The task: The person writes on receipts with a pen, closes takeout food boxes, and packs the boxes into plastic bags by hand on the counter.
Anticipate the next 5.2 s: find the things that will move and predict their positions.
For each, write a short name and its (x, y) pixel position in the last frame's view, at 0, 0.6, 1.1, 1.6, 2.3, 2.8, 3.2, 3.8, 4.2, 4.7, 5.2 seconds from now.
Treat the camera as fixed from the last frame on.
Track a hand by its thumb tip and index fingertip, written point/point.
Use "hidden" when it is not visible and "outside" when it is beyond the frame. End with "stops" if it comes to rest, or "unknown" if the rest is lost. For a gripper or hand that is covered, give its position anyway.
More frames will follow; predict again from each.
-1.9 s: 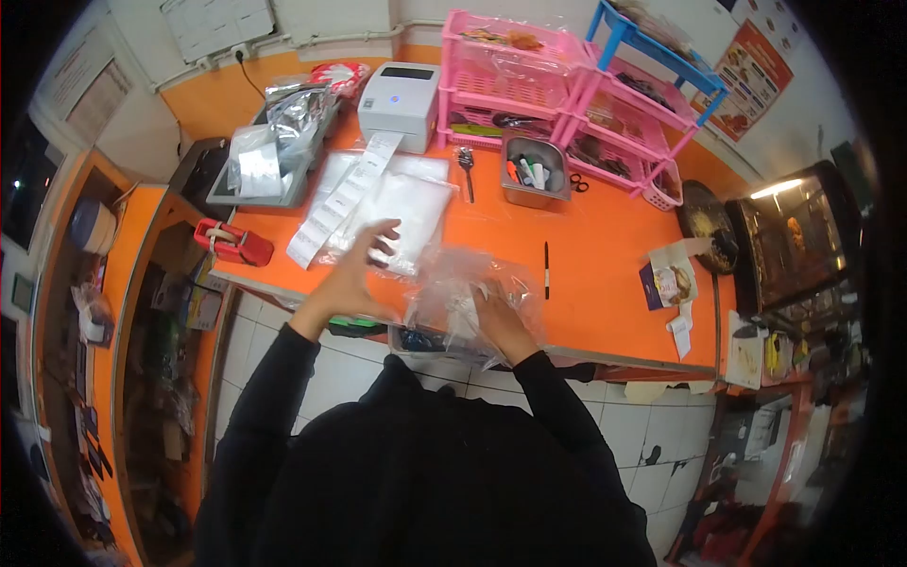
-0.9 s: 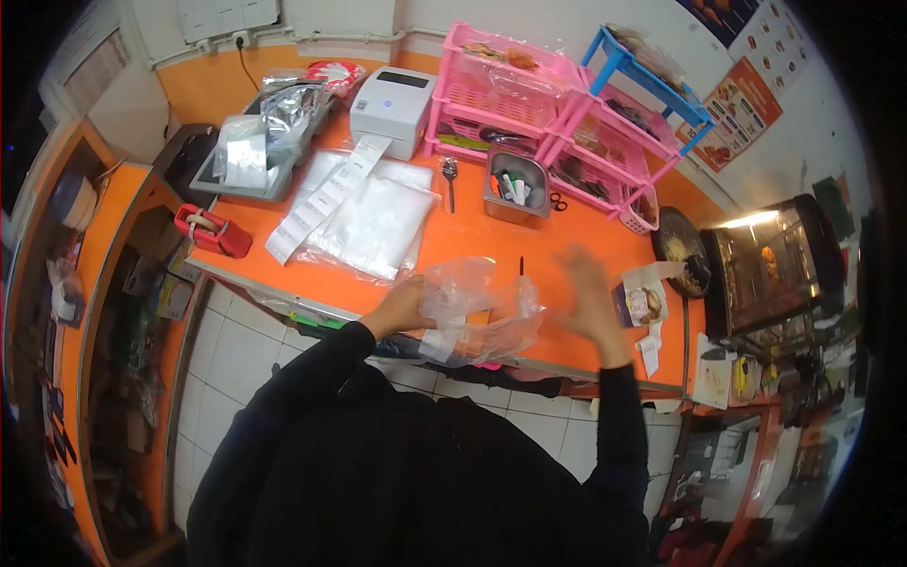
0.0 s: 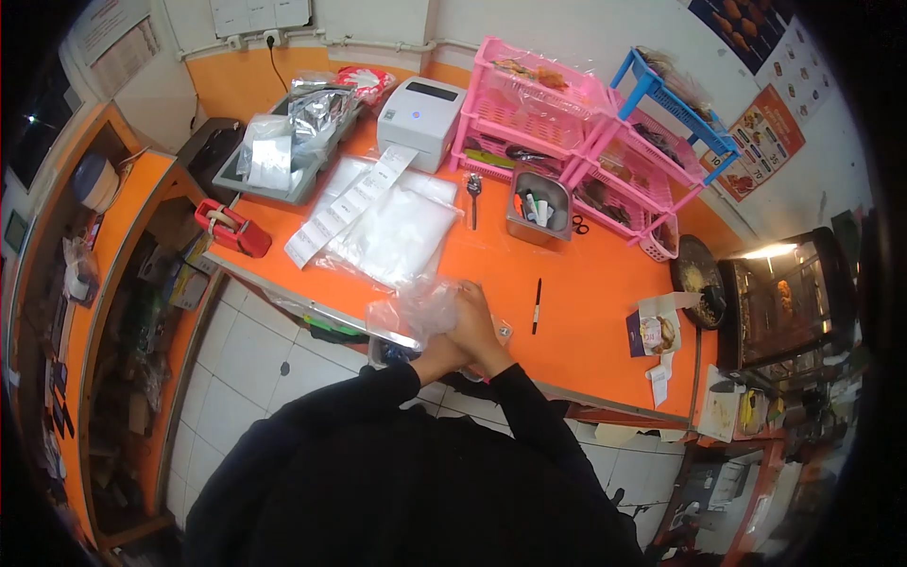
clear plastic bag with takeout box inside: (425, 315) (474, 327) (473, 345) (466, 341) (467, 334) (466, 330) (466, 333) (451, 314) (449, 314) (448, 318) (444, 323)
left hand: (485, 364)/(472, 347) (474, 323)/(473, 306) (472, 332)/(470, 314) (474, 336)/(467, 322) (471, 335)/(463, 333) (471, 324)/(461, 326) (467, 332)/(469, 318) (456, 315)/(456, 309) (449, 320)/(450, 315) (446, 322)/(447, 317) (445, 335)/(449, 326)
right hand: (442, 319)/(445, 295) (507, 296)/(520, 276) (479, 336)/(479, 335) (474, 334)/(482, 339) (483, 317)/(482, 324) (485, 248)/(484, 245) (481, 299)/(482, 292) (454, 338)/(455, 329) (457, 326)/(462, 322) (456, 336)/(459, 325) (462, 322)/(467, 310)

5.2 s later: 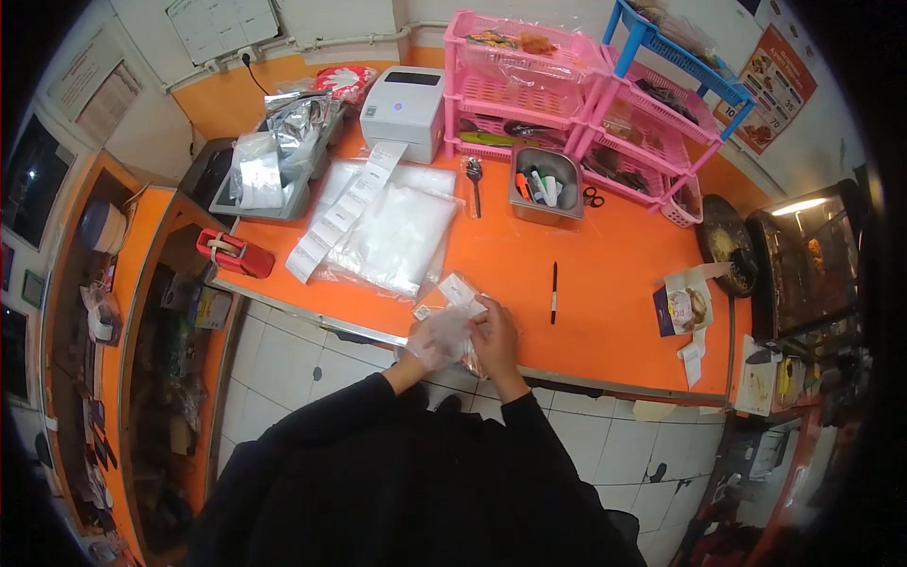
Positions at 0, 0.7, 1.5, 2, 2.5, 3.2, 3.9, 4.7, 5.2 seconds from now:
clear plastic bag with takeout box inside: (453, 323) (431, 332) (112, 269) (89, 257) hidden hidden hidden hidden hidden
black and white pen: (554, 292) (554, 292) (554, 292) (554, 292) (571, 273) (681, 352) (631, 315) (616, 330) (606, 329)
white paper receipt: (692, 360) (692, 360) (692, 360) (692, 360) (692, 360) (672, 352) (590, 303) (592, 295) (592, 289)
left hand: (455, 336)/(460, 326) (420, 300)/(427, 308) (97, 255)/(98, 256) (132, 151)/(129, 138) (489, 196)/(500, 138) (652, 349)/(665, 339) (579, 305)/(584, 285) (581, 319)/(592, 279) (582, 317)/(591, 279)
right hand: (469, 323)/(473, 310) (536, 318)/(535, 315) (266, 256)/(270, 251) (301, 284)/(307, 281) (571, 292)/(581, 274) (678, 356)/(687, 347) (633, 314)/(627, 310) (607, 309)/(606, 300) (598, 305)/(598, 298)

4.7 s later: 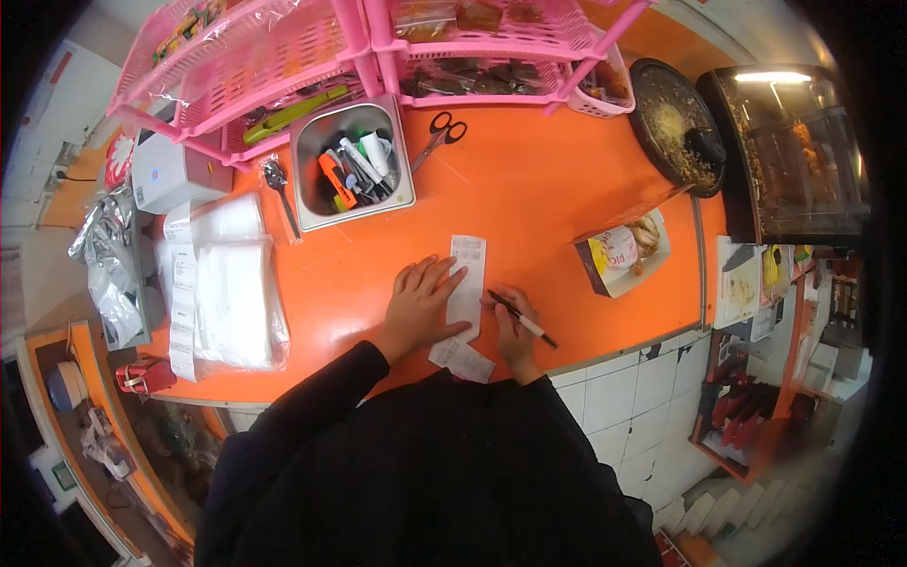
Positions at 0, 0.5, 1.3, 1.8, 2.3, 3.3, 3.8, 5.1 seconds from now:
black and white pen: (522, 319) (507, 323) (611, 318) (474, 329) (369, 370) (376, 411) (392, 347) (370, 310)
white paper receipt: (463, 305) (464, 291) (378, 323) (322, 347) (311, 354) (289, 322) (297, 318) (319, 348)
orange Mang Katsu takeout box: (624, 251) (624, 251) (624, 251) (524, 261) (422, 278) (436, 265) stops
left hand: (465, 325)/(465, 271) (466, 323)/(465, 269) (391, 343)/(382, 291) (340, 366)/(319, 312) (333, 371)/(311, 318) (332, 326)/(298, 276) (325, 310)/(300, 269) (340, 368)/(318, 312)
right hand: (499, 302)/(495, 288) (485, 299)/(483, 289) (617, 292)/(618, 283) (470, 289)/(472, 283) (332, 335)/(325, 324) (356, 385)/(345, 378) (350, 335)/(360, 331) (330, 303)/(333, 303)

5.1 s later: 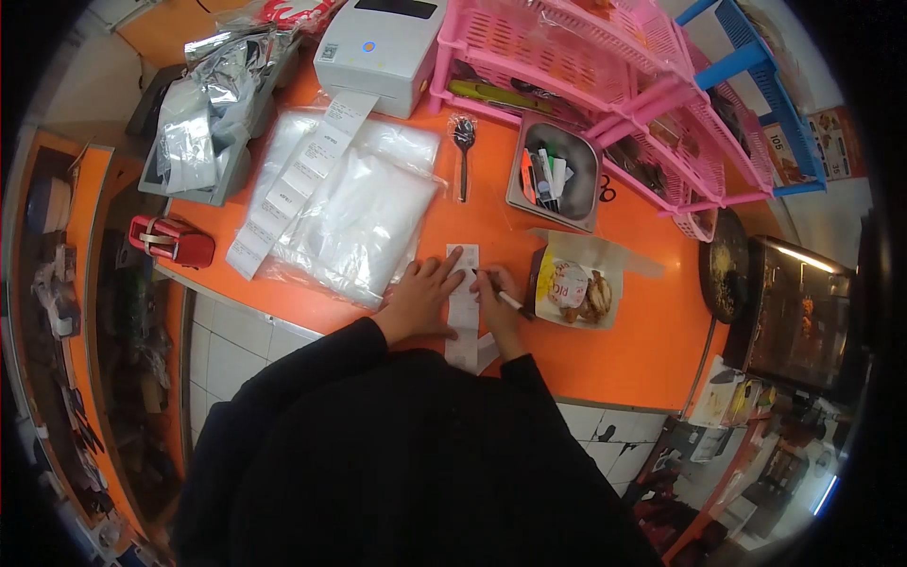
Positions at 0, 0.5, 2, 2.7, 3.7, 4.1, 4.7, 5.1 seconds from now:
black and white pen: (503, 295) (500, 289) (495, 298) (498, 300) (477, 336) stops
white paper receipt: (463, 308) (462, 302) (461, 301) (461, 302) (465, 287) stops
left hand: (451, 334)/(460, 274) (451, 334)/(462, 268) (450, 334)/(455, 257) (451, 335)/(456, 257) (455, 326)/(461, 261) stops
right hand: (480, 273)/(476, 274) (476, 270)/(476, 265) (478, 275)/(476, 275) (483, 276)/(480, 277) (461, 320)/(465, 313) (460, 317)/(463, 310) (460, 325)/(464, 316) (463, 324)/(467, 315)

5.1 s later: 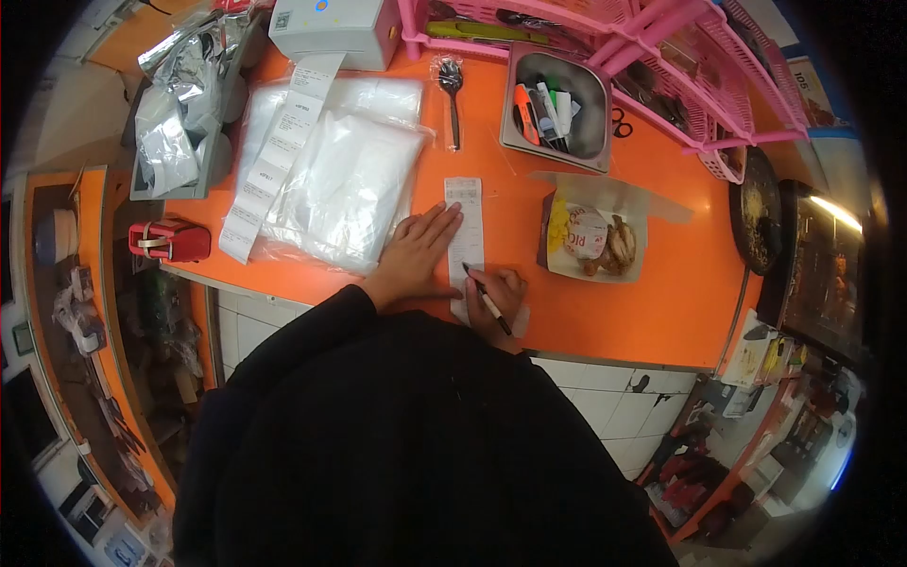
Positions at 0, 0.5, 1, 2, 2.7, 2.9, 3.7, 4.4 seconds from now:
black and white pen: (488, 299) (457, 266) stops
left hand: (457, 290)/(459, 216) (455, 296)/(460, 210) (460, 289)/(492, 213) (456, 270)/(461, 212) (591, 226)/(595, 160) (563, 250)/(572, 194) (571, 290)/(556, 217) (575, 287)/(605, 235)
right hand: (468, 285)/(472, 275) (472, 282)/(447, 269) (805, 205)/(812, 207) unknown

